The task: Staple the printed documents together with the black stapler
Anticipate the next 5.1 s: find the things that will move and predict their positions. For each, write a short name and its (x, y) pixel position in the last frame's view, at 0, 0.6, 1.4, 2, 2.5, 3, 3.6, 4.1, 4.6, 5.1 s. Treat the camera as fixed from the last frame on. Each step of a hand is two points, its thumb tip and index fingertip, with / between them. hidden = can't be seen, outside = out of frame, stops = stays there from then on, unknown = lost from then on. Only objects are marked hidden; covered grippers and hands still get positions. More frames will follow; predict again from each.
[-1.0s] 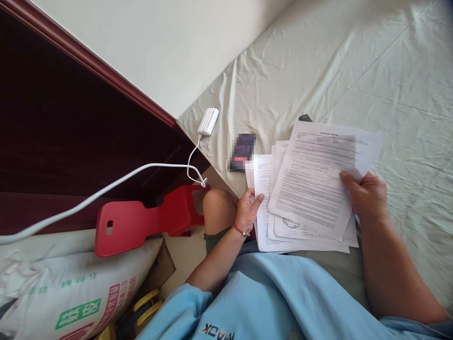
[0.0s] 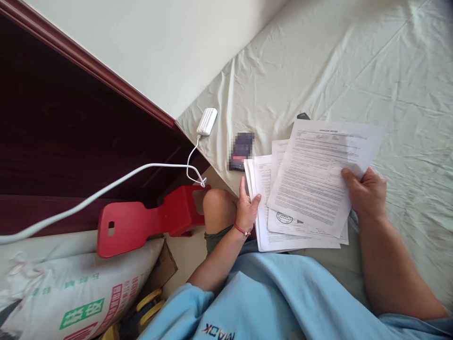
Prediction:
stack of printed documents: (310, 187) (304, 190) (300, 193) (287, 192) (292, 203) (293, 220) (285, 189) (308, 174) (293, 180) (293, 198)
left hand: (263, 192)/(246, 177) (261, 191)/(262, 189) (262, 191)/(261, 188) (261, 193)/(259, 182) (270, 205)/(274, 192) (281, 214)/(284, 203) (265, 193)/(268, 180) (263, 189)/(271, 160) (261, 183)/(269, 168) (271, 187)/(279, 185)
right hand: (342, 171)/(342, 171) (330, 175)/(328, 175) (328, 175)/(332, 181) (315, 180)/(321, 163) (309, 192)/(302, 189) (283, 172)/(278, 162) (303, 162)/(314, 119) (317, 175)/(312, 164) (316, 180)/(307, 169) (315, 165)/(319, 154)

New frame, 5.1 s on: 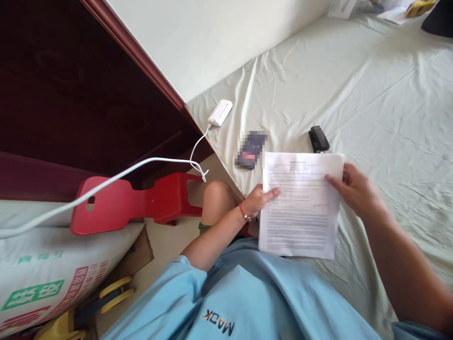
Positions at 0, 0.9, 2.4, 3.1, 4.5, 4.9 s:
stack of printed documents: (299, 203) (300, 220) (292, 207) (294, 210) (301, 210) (308, 217)
left hand: (284, 189)/(287, 189) (288, 187)/(287, 188) (273, 184)/(277, 177) (273, 173)/(270, 171) (274, 183)/(268, 188) (285, 183)/(281, 187)
right hand: (325, 176)/(328, 167) (281, 169)/(277, 168) (310, 192)/(307, 195) (314, 185)/(306, 188) unknown

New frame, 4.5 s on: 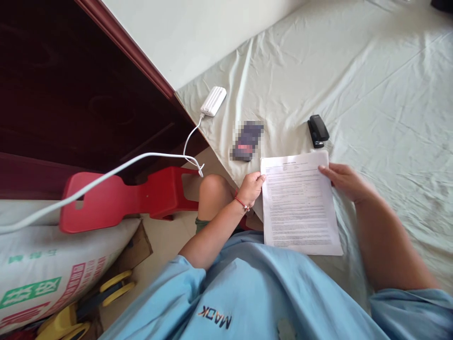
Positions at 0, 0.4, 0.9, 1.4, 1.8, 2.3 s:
stack of printed documents: (299, 202) (306, 209) stops
black stapler: (318, 130) (318, 131) (284, 139) (281, 143) (280, 145) (280, 152)
left hand: (272, 175)/(266, 181) (283, 175)/(279, 180) (287, 175)/(278, 181) (284, 172)/(275, 175) (285, 173)/(278, 175) (278, 176)/(278, 175)

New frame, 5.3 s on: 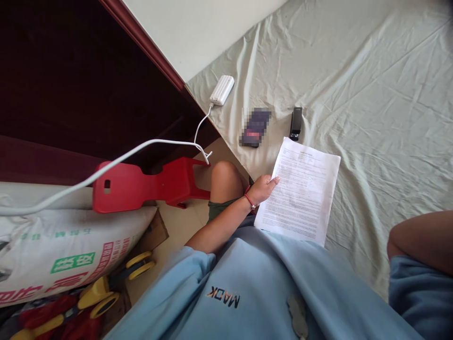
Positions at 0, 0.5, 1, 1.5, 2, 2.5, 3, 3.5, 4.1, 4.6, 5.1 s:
stack of printed documents: hidden (297, 191) (296, 169) (302, 180) (302, 182) (303, 180) (305, 178) stops

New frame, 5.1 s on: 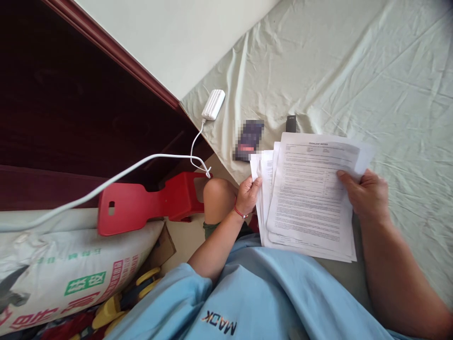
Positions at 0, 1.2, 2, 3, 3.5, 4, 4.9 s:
stack of printed documents: (310, 195) (310, 193) (308, 195) (308, 196) (305, 196) (302, 196) (296, 199)
left hand: (261, 178)/(266, 178) (261, 177)/(265, 178) (260, 177)/(266, 178) (265, 182)/(272, 185) (261, 179)/(270, 178) stops
right hand: (339, 173)/(338, 175) (342, 173)/(344, 177) (335, 175)/(342, 175) (331, 175)/(333, 167) (332, 174)/(332, 174) (334, 172)/(335, 169) (326, 178)/(330, 184)

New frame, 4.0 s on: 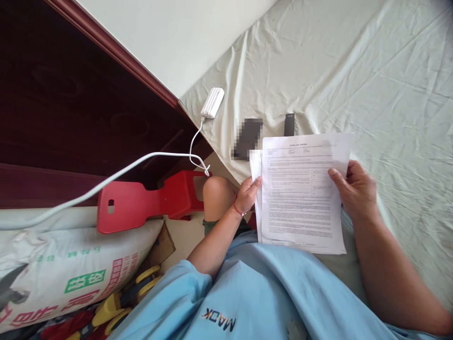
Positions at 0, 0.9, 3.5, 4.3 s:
stack of printed documents: (300, 194) (294, 197) (293, 197) (300, 208)
left hand: (262, 178)/(270, 177) (256, 176)/(268, 178) (266, 177)/(275, 177) (279, 179)/(283, 178)
right hand: (331, 170)/(332, 167) (323, 175)/(327, 181) unknown

